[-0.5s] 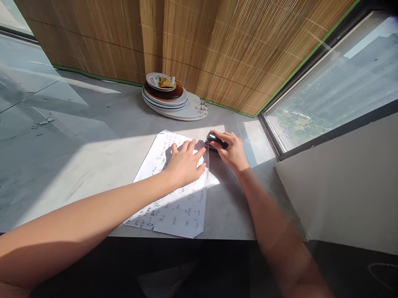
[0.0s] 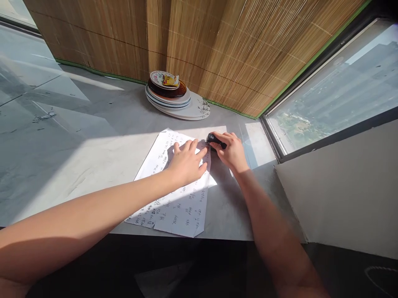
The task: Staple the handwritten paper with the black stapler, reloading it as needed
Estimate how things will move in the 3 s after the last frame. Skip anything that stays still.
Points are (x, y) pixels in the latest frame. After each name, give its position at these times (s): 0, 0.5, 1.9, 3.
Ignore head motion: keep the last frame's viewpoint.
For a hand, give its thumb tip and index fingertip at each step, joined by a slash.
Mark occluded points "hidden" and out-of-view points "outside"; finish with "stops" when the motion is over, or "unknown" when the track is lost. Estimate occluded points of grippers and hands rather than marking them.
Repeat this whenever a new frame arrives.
black stapler: (216, 141) (214, 141) (189, 164) (191, 168)
right hand: (212, 141)/(208, 136) (214, 141)/(209, 141) (190, 174)/(184, 152) (204, 154)/(202, 146)

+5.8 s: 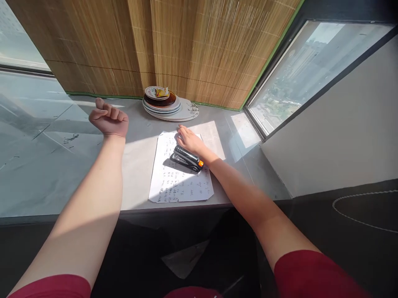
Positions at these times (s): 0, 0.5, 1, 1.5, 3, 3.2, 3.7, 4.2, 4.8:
black stapler: (187, 160) (187, 160) (195, 159) (191, 147) (193, 146) (193, 146) (194, 146) (193, 147) (200, 121)
handwritten white paper: (181, 170) (198, 164) stops
left hand: (110, 111)/(100, 114) (176, 135)/(162, 128) (182, 146)/(169, 136) (184, 146)/(171, 137) (176, 128)/(163, 125) (171, 124)/(159, 122) (171, 124)/(164, 120) (171, 125)/(164, 122) (180, 135)/(168, 129)
right hand: (178, 139)/(175, 135) (186, 135)/(186, 136) (190, 164)/(199, 155) (193, 153)/(192, 148) (205, 143)/(192, 137) (204, 143)/(191, 137) (205, 143)/(192, 139) (202, 141)/(191, 138) (199, 131)/(197, 122)

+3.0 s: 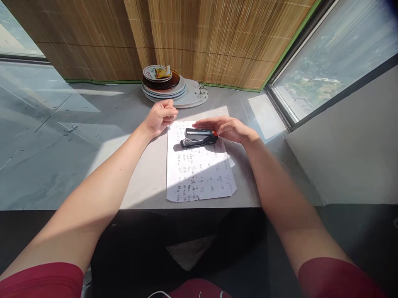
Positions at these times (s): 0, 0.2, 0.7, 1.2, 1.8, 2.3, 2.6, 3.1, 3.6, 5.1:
black stapler: (200, 137) (200, 137) (200, 137) (199, 138) (208, 106) (192, 117) (193, 117) (191, 116) (207, 114) (198, 139)
left hand: (178, 116)/(163, 112) (172, 111)/(158, 108) (172, 111)/(164, 107) (173, 112)/(164, 108) (183, 124)/(168, 117) (180, 126)/(171, 115) (182, 126)/(171, 115) (179, 127)/(171, 116) (178, 116)/(163, 112) (176, 92)/(194, 107)
right hand: (213, 133)/(197, 126) (211, 133)/(196, 127) (212, 134)/(198, 129) (209, 132)/(196, 128) (205, 119)/(204, 107) (197, 123)/(188, 117) (198, 121)/(189, 117) (195, 119)/(186, 118) (205, 124)/(203, 118) (202, 115)/(191, 115)

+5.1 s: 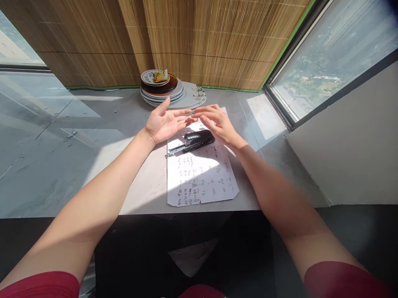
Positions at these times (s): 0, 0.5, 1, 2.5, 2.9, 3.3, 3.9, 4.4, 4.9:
black stapler: (197, 141) (197, 141) (197, 141) (196, 133) (195, 133) (196, 133) (197, 131) (199, 126) (198, 126)
left hand: (173, 95)/(193, 110) (180, 99)/(187, 109) (182, 102)/(179, 109) (183, 129)/(181, 124) (185, 124)/(181, 123) (187, 123)/(186, 122) (188, 123)/(186, 124) (184, 118)/(179, 117) (187, 129)/(184, 122)
right hand: (201, 117)/(190, 118) (218, 116)/(218, 112) (211, 111)/(210, 113) (194, 137)/(201, 134) (194, 137)/(199, 133) (194, 137)/(199, 133) (195, 134)/(201, 132) (196, 129)/(206, 128) (196, 130)/(206, 129)

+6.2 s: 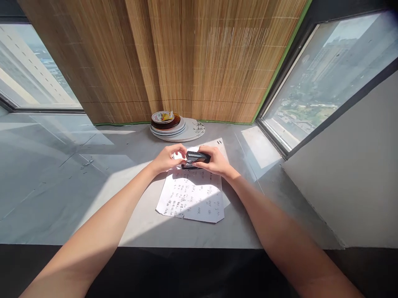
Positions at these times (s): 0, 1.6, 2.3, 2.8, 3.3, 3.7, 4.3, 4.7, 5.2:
black stapler: (197, 160) (186, 179) (186, 179) (186, 179) (185, 179) (238, 168) (230, 170) (226, 165) (222, 158)
handwritten white paper: (192, 189) (157, 211) (190, 201) (188, 196) (189, 204) (191, 214) stops
left hand: (187, 162)/(185, 156) (67, 145)/(88, 154) (131, 130)/(131, 146) (183, 163)/(187, 164) unknown
right hand: (191, 164)/(200, 161) (160, 157)/(154, 150) (203, 155)/(201, 149) (202, 151)/(199, 155) (186, 183)/(183, 170) (247, 172)/(238, 159) (239, 173)/(230, 161) (233, 166)/(222, 155) (231, 161)/(218, 149)

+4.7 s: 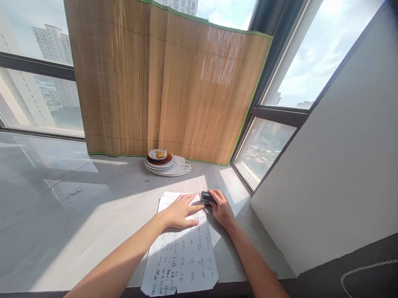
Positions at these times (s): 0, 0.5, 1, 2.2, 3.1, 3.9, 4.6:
black stapler: (208, 199) (205, 193) (204, 192) (205, 193) (214, 189) (211, 186) (179, 213)
left hand: (198, 225)/(205, 208) (199, 227)/(204, 207) (200, 227)/(204, 207) (201, 226)/(205, 209) (199, 225)/(204, 207) (156, 218)/(162, 210) (149, 214)/(159, 208)
right hand: (213, 201)/(205, 190) (213, 197)/(202, 185) (212, 198)/(201, 186) (211, 198)/(201, 187) (218, 195)/(216, 183) (213, 192)/(213, 187) (181, 217)/(179, 208)

